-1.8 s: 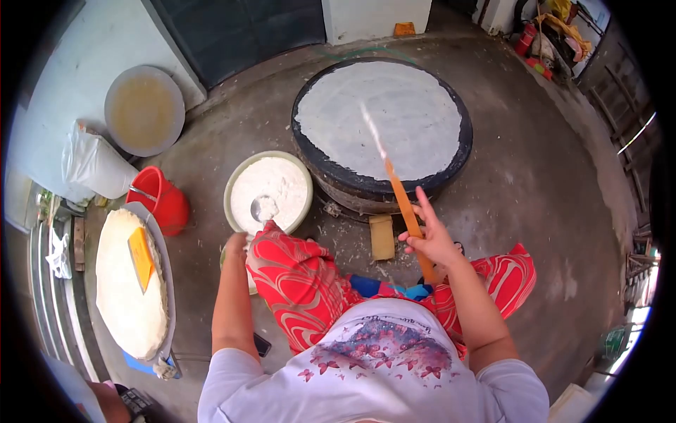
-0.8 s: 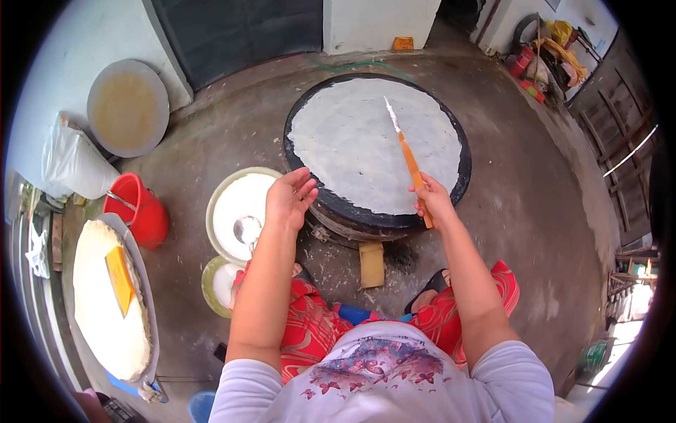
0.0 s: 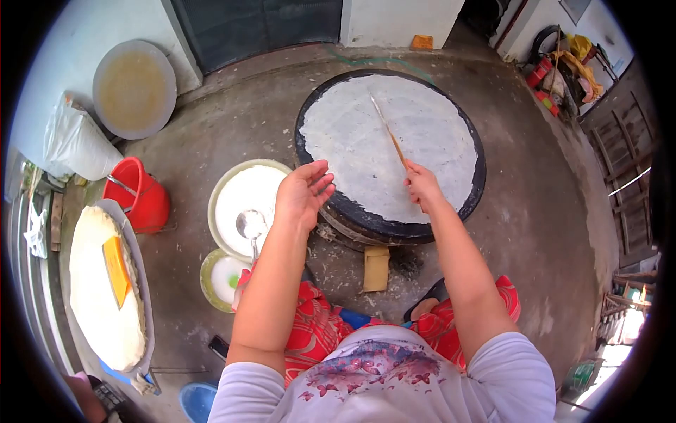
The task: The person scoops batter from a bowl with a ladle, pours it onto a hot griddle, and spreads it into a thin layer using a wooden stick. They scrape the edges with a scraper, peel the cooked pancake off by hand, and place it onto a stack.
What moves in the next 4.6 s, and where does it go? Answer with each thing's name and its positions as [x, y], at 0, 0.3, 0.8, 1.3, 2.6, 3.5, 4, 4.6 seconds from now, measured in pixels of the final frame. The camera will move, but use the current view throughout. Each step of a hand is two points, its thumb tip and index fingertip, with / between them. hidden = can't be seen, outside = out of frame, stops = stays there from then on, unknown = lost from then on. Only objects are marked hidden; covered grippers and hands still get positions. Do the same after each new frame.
long wooden spreading stick: [396, 145] [427, 147] [395, 152] [383, 190] [462, 237] [434, 234] [449, 227] [388, 246]
left hand: [318, 164]/[324, 164] [317, 165]/[324, 164] [318, 166]/[325, 165] [315, 165]/[322, 163] [309, 181]/[319, 178] [311, 189]/[320, 185] [312, 189]/[322, 186] [324, 197]/[334, 193]
right hand: [410, 171]/[408, 157] [434, 170]/[432, 160] [413, 179]/[407, 170] [403, 209]/[394, 199] [462, 268]/[460, 256] [437, 279]/[439, 266] [445, 269]/[450, 253] [410, 290]/[412, 273]

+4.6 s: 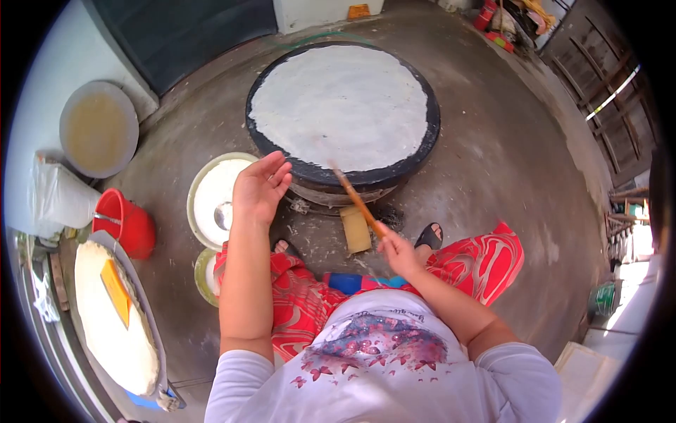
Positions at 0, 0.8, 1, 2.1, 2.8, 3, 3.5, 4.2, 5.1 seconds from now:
long wooden spreading stick: [357, 201] [262, 196] stops
orange scraper with metal blade: [116, 291] [116, 291] [116, 291] [95, 246] [447, 124] [447, 117] [411, 61] [301, 40] [329, 178]
left hand: [267, 158]/[278, 154] [260, 154]/[268, 147] [220, 156]/[221, 145] [92, 278]/[87, 278] [239, 242]/[222, 218] [233, 252]/[218, 233] [260, 209]/[243, 199] [255, 189]/[240, 188] [242, 256]/[227, 240]
right hand: [386, 236]/[383, 219] [280, 235]/[280, 223] [320, 258]/[316, 243] [332, 244]/[330, 237] [450, 123]/[459, 112] [455, 115]/[467, 105] [421, 57]/[427, 47] [313, 33]/[303, 23] [359, 176]/[356, 165]

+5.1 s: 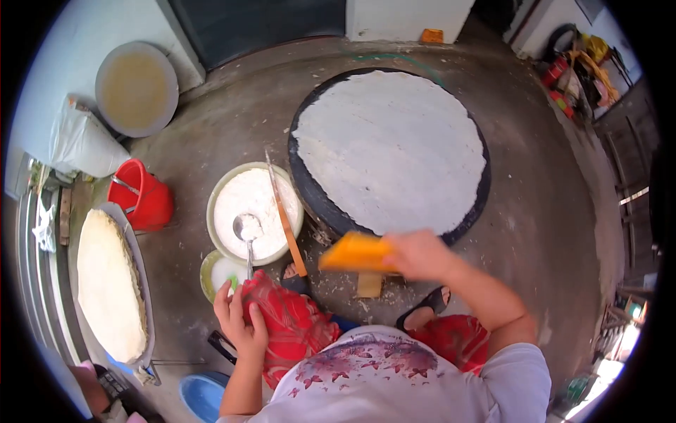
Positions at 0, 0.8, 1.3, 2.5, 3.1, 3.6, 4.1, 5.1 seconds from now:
orange scraper with metal blade: [359, 254] [407, 293] [416, 289] [448, 206] [452, 289] [433, 307] [467, 302] [98, 201]
large thin pancake: [389, 151] [389, 151] [393, 150] [424, 130] [405, 119] [402, 161] [380, 170] [140, 159]
left hand: [254, 307]/[242, 289] [304, 276]/[301, 254] [339, 219]/[355, 198] [413, 130]/[416, 127] [355, 155]/[348, 151] [365, 238]/[372, 229] [316, 213]/[307, 208] [50, 182]/[50, 176]
right hand: [390, 262]/[391, 248] [403, 286]/[419, 272] [414, 287]/[409, 277] [440, 211]/[438, 205] [448, 297]/[449, 283] [435, 309]/[432, 297] [466, 297]/[459, 275] [97, 84]/[102, 73]

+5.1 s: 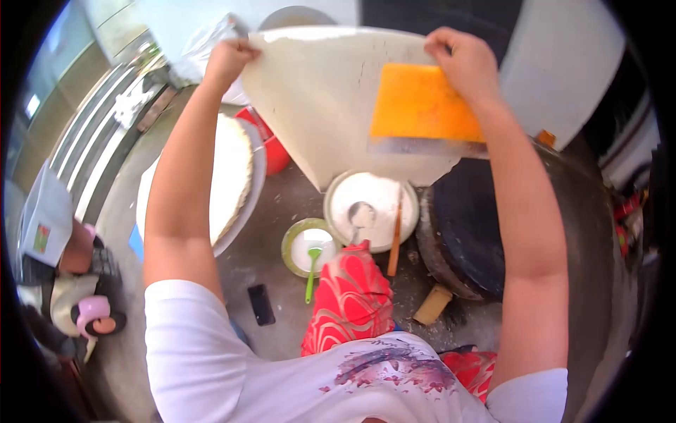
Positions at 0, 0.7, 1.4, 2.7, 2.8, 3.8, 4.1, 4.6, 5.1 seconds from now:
orange scraper with metal blade: [428, 108] [322, 220] [468, 255] [186, 216] [189, 217] [201, 221] stops
large thin pancake: [338, 106] [192, 191] stops
small off-white patterned cloth: [164, 274] [164, 274] [171, 275] [210, 216] [212, 217] [402, 330] outside outside outside
left hand: [255, 53]/[255, 50] [170, 257]/[173, 246] [158, 271]/[148, 263] [185, 212]/[200, 199] [187, 217]/[203, 206] [405, 352]/[412, 304] outside outside outside
right hand: [434, 47]/[434, 42] [324, 168]/[320, 144] [475, 233]/[469, 234] [413, 269]/[408, 259] [416, 272]/[411, 262] [426, 377]/[409, 357] outside outside unknown

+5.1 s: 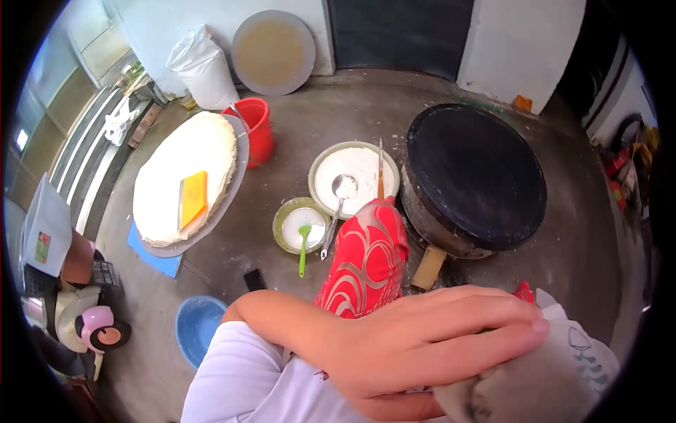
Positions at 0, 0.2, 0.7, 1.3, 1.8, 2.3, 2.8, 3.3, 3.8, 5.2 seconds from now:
small off-white patterned cloth: [539, 375] [532, 372] [542, 371] [458, 408] [528, 405] [524, 404] [413, 422] [344, 362] [413, 302] [166, 261]
left hand: [471, 388]/[535, 319] [450, 375]/[524, 301] [466, 364]/[537, 297] [465, 371]/[482, 333] [499, 379]/[533, 330] [494, 386]/[539, 369] [394, 416]/[402, 381] [377, 414]/[398, 403] [381, 270]/[409, 271] [188, 263]/[172, 255]
right hand: outside outside outside outside outside outside outside [515, 413]/outside [420, 364]/[418, 316] [416, 219]/[413, 219]

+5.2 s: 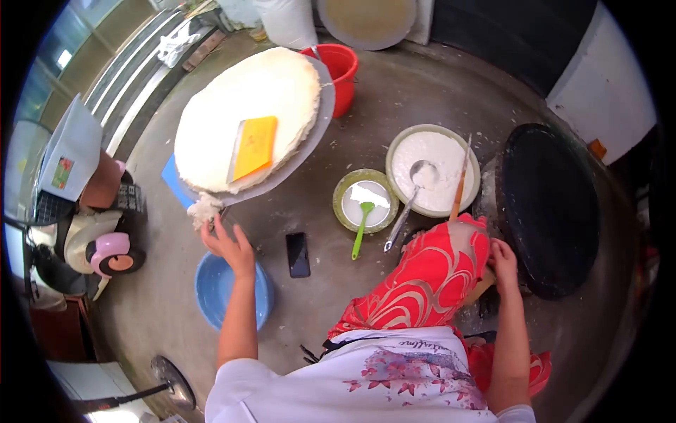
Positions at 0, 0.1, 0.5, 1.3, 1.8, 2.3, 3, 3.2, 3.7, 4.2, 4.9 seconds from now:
metal ladle: [409, 203] [409, 203] [409, 203] [409, 203] [409, 203] [409, 203] [409, 203] [414, 201] [425, 199] [409, 181] [420, 199]
long wooden spreading stick: [459, 190] [459, 190] [462, 191] [421, 186] [407, 190] [407, 194] [442, 182] [470, 185] [525, 198] [537, 207] [542, 208]
green plastic spoon: [361, 228] [361, 228] [361, 228] [370, 208] [359, 201] [368, 206] [367, 209] [378, 215] stops
left hand: [236, 228]/[218, 216] [281, 242]/[269, 224] [352, 264]/[352, 245] [363, 233]/[364, 241] [356, 224]/[356, 230] [364, 232]/[365, 237] [385, 220]/[381, 223] [409, 206]/[417, 219] [409, 212]/[404, 213] [403, 198]/[398, 200] [408, 209]/[403, 214]
right hand: [495, 244]/[490, 241] [472, 243]/[469, 241] [451, 232]/[451, 232] [443, 198]/[440, 193] [438, 205]/[433, 197] [436, 204]/[429, 201] [485, 221]/[485, 220] [503, 244]/[500, 245] [529, 272]/[526, 271] [533, 283]/[531, 280] [535, 282]/[532, 279]

